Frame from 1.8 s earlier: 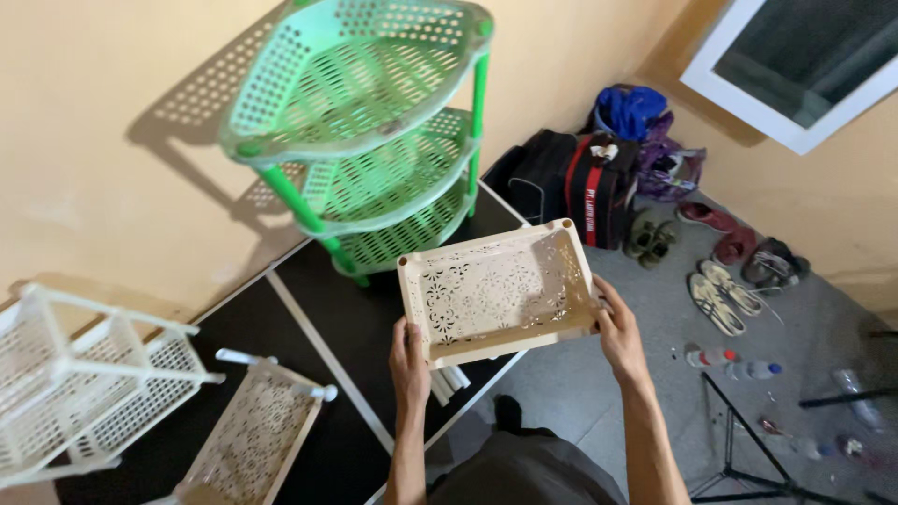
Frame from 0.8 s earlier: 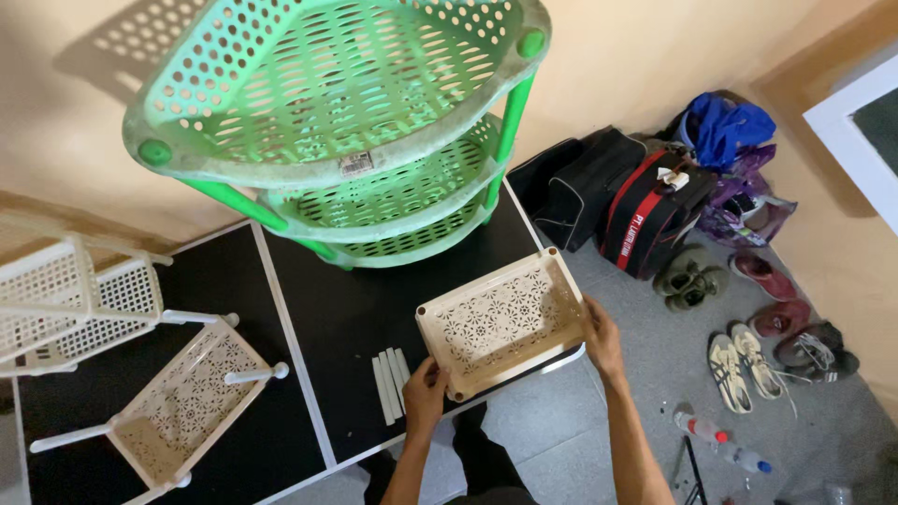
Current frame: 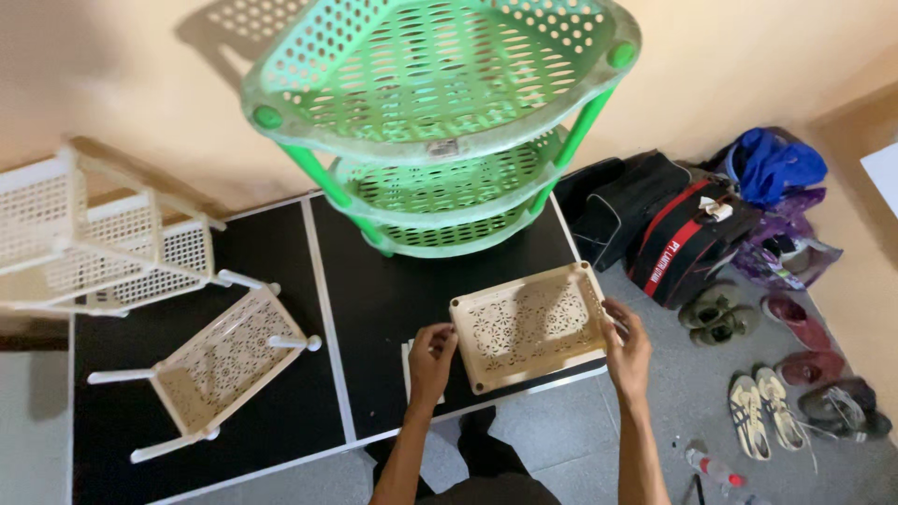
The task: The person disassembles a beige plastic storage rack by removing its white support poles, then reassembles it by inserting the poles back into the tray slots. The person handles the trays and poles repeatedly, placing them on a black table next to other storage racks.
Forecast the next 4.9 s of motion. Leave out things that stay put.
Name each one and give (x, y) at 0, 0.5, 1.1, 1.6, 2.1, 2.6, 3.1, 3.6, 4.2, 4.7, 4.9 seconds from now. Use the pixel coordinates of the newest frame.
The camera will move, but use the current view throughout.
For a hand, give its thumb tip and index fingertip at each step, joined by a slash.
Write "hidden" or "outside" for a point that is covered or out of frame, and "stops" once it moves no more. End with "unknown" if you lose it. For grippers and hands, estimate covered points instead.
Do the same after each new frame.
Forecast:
beige perforated tray: (530, 327) (498, 341) stops
beige perforated tray with white feet: (229, 361) (229, 361) (229, 361) (262, 337) (252, 354) (215, 385) (223, 392) (206, 366) (210, 399) (190, 399) (193, 394)
white support pole: (167, 447) (167, 447) (167, 447) (109, 458) outside outside (82, 400) (107, 392) (110, 418) (113, 416) (100, 414)
white support pole: (121, 376) (121, 376) (121, 376) (60, 388) outside outside (25, 336) (64, 307) (114, 324) (114, 321) (108, 306)
left hand: (457, 335)/(452, 327) (251, 345)/(248, 328) (17, 460)/(15, 445) (116, 456)/(106, 444) outside outside (48, 449)/(47, 416) (84, 428)/(63, 397) (101, 430)/(66, 423) (97, 434)/(67, 422) (79, 421)/(40, 422)
right hand: (607, 319)/(610, 300) (412, 304)/(411, 287) (167, 353)/(167, 329) (234, 355)/(240, 340) (197, 353)/(201, 342) (113, 362)/(122, 302) (52, 413)/(77, 400) (82, 409)/(97, 384) (48, 459)/(69, 430) (43, 456)/(60, 425) (32, 448)/(54, 421)

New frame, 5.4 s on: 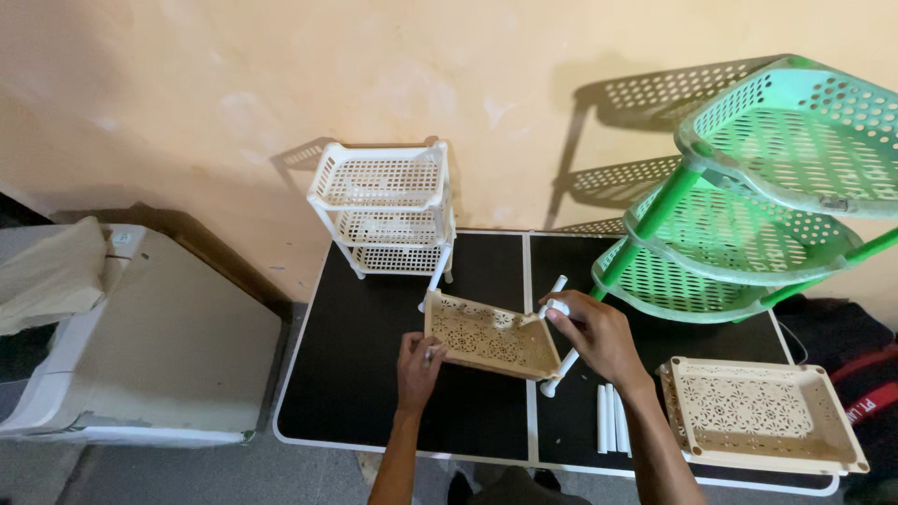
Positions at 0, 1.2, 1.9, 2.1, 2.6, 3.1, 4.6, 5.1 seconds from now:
beige perforated tray with white feet: (490, 337) (482, 365) stops
white support pole: (560, 309) (502, 305) (537, 303) (545, 307) (597, 300) (645, 372) (655, 383) hidden
white support pole: (441, 268) (423, 312) stops
left hand: (445, 349)/(439, 342) (459, 319)/(478, 320) (529, 320)/(522, 310) (540, 328)/(536, 311) (591, 324)/(590, 307) (644, 385)/(639, 380) (656, 361)/(661, 344) (499, 302)/(497, 285)
right hand: (549, 314)/(550, 304) (503, 341)/(496, 319) (564, 294)/(574, 266) (549, 293)/(557, 265) (598, 309)/(597, 295) (649, 378)/(657, 366) (659, 357)/(670, 337) (543, 296)/(547, 271)

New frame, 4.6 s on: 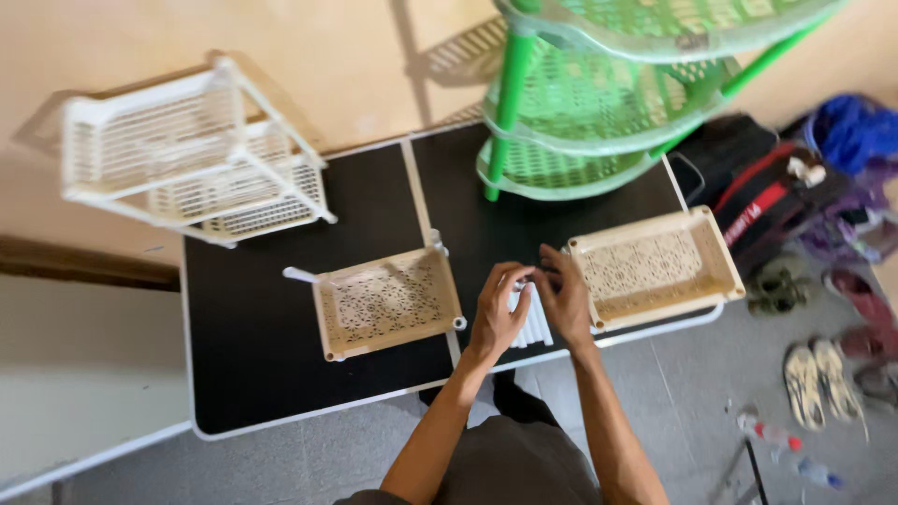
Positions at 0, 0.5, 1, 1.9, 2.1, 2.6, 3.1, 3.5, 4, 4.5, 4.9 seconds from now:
beige perforated tray with white feet: (389, 302) (389, 302) (389, 302) (371, 307) (339, 308) (334, 318) (324, 315) (334, 316) (346, 300) (362, 323) (358, 327)
white support pole: (300, 275) (300, 275) (300, 275) (308, 253) (338, 240) (388, 286) (386, 293) (395, 284) (408, 269) (403, 281) (389, 291)
left hand: (528, 286)/(530, 267) (324, 285)/(314, 268) (233, 312)/(219, 303) (268, 290)/(253, 275) (260, 301)/(242, 278) (353, 319)/(324, 301) (343, 326)/(319, 312) (334, 316)/(315, 306) (252, 307)/(260, 298) (274, 315)/(286, 308) (275, 315)/(283, 308)
right hand: (537, 273)/(545, 248) (384, 256)/(382, 225) (249, 293)/(242, 265) (271, 276)/(265, 270) (303, 271)/(290, 259) (334, 332)/(337, 309) (320, 338)/(327, 321) (331, 323)/(337, 301) (379, 289)/(352, 263) (378, 299)/(351, 271) (361, 302)/(344, 270)

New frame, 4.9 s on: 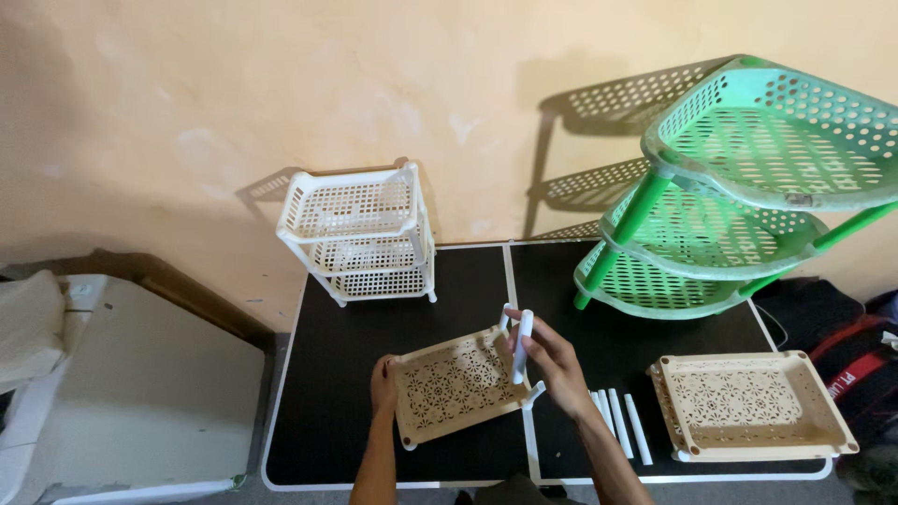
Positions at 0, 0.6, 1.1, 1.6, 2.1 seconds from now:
white support pole: (522, 346) (500, 331) (522, 327) (522, 317) (545, 337)
left hand: (393, 357)/(397, 354) (477, 325)/(502, 340) (525, 331)/(524, 310) (518, 339)/(515, 322) (545, 337)/(543, 320)
right hand: (523, 341)/(509, 314) (502, 356)/(490, 336) (532, 337)/(519, 325) (522, 338)/(515, 325) (548, 349)/(544, 332)

